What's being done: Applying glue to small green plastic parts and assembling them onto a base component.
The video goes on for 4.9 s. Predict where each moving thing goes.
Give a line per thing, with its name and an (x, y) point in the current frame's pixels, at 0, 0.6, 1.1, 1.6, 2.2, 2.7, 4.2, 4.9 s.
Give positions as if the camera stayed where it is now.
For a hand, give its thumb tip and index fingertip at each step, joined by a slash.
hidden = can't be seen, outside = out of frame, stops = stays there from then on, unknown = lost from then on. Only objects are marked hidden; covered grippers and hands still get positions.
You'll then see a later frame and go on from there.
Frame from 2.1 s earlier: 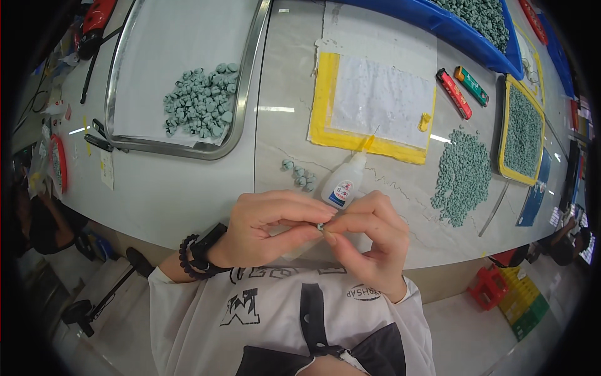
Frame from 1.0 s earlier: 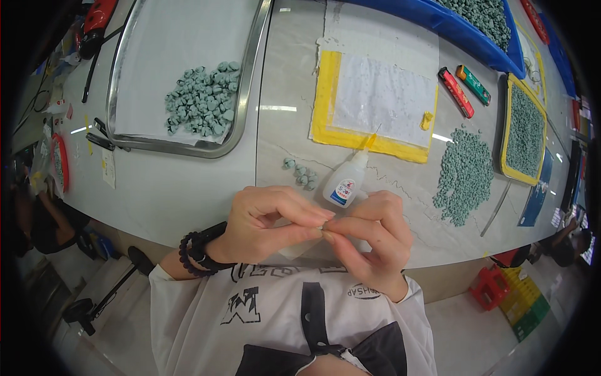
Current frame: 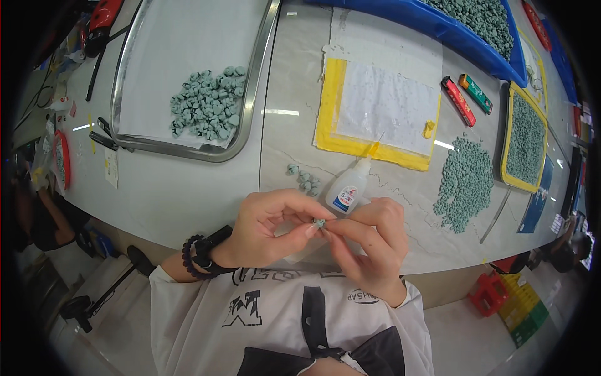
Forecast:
white glue bottle with yellow nozzle: (348, 187) (348, 187) (348, 187) (348, 187) (348, 187) (392, 242) (352, 228) (345, 219)
green plastic base part: hidden hidden hidden hidden hidden hidden (326, 191) (336, 183)
right hand: (334, 235)/(336, 225) (333, 233)/(339, 224) (333, 234)/(339, 225) (332, 236)/(338, 227) (339, 232)/(352, 203) (341, 263)/(410, 216) (340, 211)/(350, 197) (343, 205)/(344, 187)

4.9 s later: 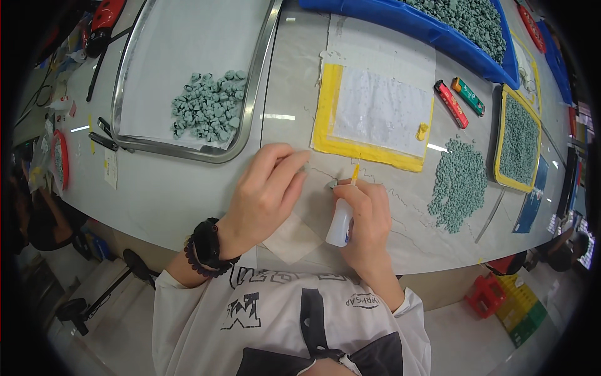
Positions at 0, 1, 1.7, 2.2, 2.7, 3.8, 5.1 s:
white glue bottle with yellow nozzle: (342, 219) (358, 257) (383, 271) (382, 266) (380, 265) (392, 266) (355, 200)
green plastic base part: (333, 184) (319, 217) (321, 214) (321, 214) hidden (323, 213) (311, 223)
left hand: (297, 176)/(306, 155) (310, 226)/(327, 208) (305, 215)/(323, 203) (307, 214)/(325, 201) unknown
right hand: (340, 205)/(341, 188) (324, 240)/(337, 231) (377, 301)/(360, 242) (377, 287)/(351, 239) (371, 274)/(345, 237) (376, 283)/(365, 242) (430, 228)/(434, 227)

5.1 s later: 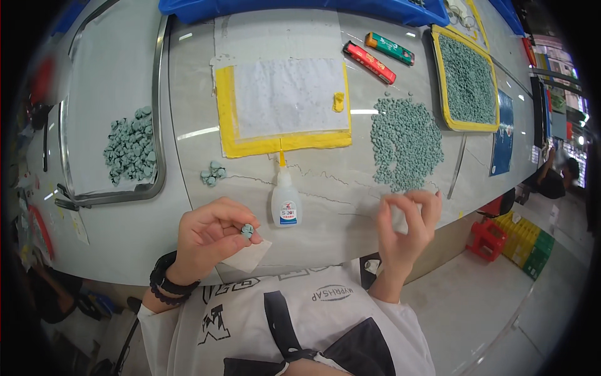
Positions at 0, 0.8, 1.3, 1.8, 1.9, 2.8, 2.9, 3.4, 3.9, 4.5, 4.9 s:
white glue bottle with yellow nozzle: (286, 200) (286, 200) (286, 200) (286, 200) (286, 200) (286, 200) (286, 200) (306, 223) (324, 238) (330, 283) (313, 271)
green plastic base part: (247, 230) (257, 239) (258, 236) (258, 235) (257, 236) (253, 235) hidden hidden hidden hidden hidden
green plastic base part: (206, 176) (206, 176) (206, 176) (206, 176) (206, 176) (206, 176) (206, 176) hidden hidden (252, 226) (239, 216)
left hand: (241, 242)/(249, 218) (254, 246)/(258, 228) (255, 245)/(258, 228) (251, 243)/(248, 234) (251, 244)/(246, 238) (242, 239)/(247, 230) (213, 229)/(220, 222) (204, 189)/(217, 169) (211, 194)/(219, 177) (250, 230)/(260, 212) (243, 228)/(243, 207)
right hand: (387, 201)/(390, 200) (275, 247)/(269, 235) (272, 244)/(269, 233) (272, 244)/(267, 233) (271, 244)/(267, 233) (266, 245)/(261, 229) (280, 245)/(279, 218) (287, 241)/(284, 200) (288, 234)/(309, 218) (281, 301)/(312, 270) (296, 309)/(285, 242)

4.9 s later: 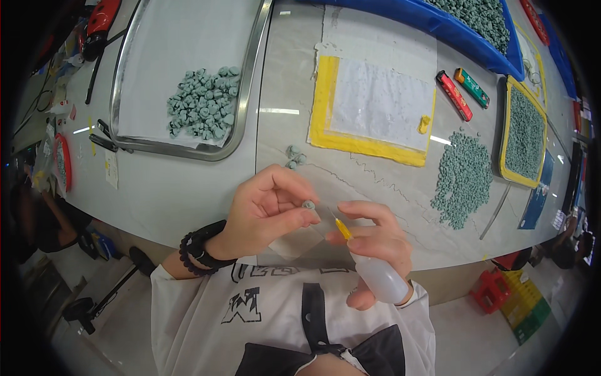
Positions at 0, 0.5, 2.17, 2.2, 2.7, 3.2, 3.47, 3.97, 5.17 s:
white glue bottle with yellow nozzle: (377, 274) (381, 267) (380, 264) (380, 265) (382, 266) (381, 264) (382, 266) (381, 265) (363, 197)
right hand: (348, 307)/(356, 242) (376, 308)/(351, 236) (368, 285)/(348, 235) (367, 285)/(347, 235) (368, 278)/(349, 235) (367, 273)/(349, 234) (372, 286)/(350, 235) (365, 274)/(345, 233) (442, 234)/(450, 230)

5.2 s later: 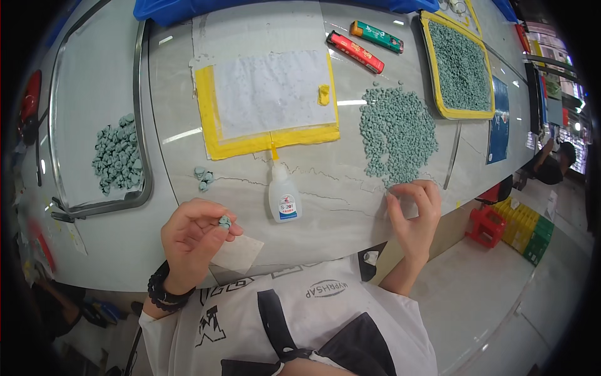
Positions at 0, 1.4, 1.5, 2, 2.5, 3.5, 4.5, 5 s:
green plastic base part: (224, 223) (227, 223) (226, 223) (250, 236) (254, 243) (250, 234) stops
tiny green plastic piece: (387, 192) (364, 192) (364, 193) (293, 231) (258, 245) hidden hidden hidden
left hand: (219, 231)/(220, 212) (219, 229)/(222, 211) (219, 229)/(222, 211) (243, 248)/(242, 225) (249, 256)/(251, 236) (241, 245)/(247, 228) (240, 244)/(244, 231) (238, 239)/(243, 230)
right hand: (396, 198)/(403, 192) (371, 201)/(375, 196) (371, 201)/(375, 197) (312, 232)/(310, 227) (272, 249)/(261, 242) (266, 237)/(260, 230) (262, 235)/(256, 229) (261, 230)/(256, 228)

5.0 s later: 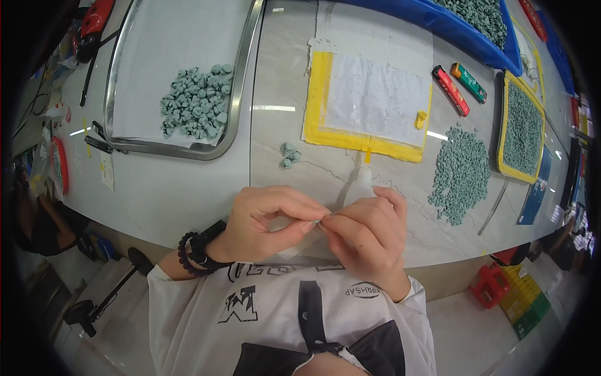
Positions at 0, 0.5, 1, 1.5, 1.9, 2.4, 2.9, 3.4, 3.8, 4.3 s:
white glue bottle with yellow nozzle: (360, 186) (360, 186) (352, 202) (364, 212) (390, 278) (378, 271) (375, 266) stops
green plastic base part: (286, 149) (286, 149) (289, 178) (292, 213) (295, 243) (315, 210) stops
left hand: (304, 225)/(318, 218) (296, 220)/(310, 214) (267, 166)/(290, 152) (268, 162)/(284, 151) (292, 245)/(307, 233) (300, 222)/(318, 196) (303, 223)/(317, 200) (301, 224)/(319, 199) stops
right hand: (330, 223)/(332, 220) (327, 227)/(330, 225) (341, 227)/(353, 184) (338, 235)/(361, 193) (335, 308)/(381, 251) (351, 311)/(358, 248) (368, 294)/(350, 240) stops

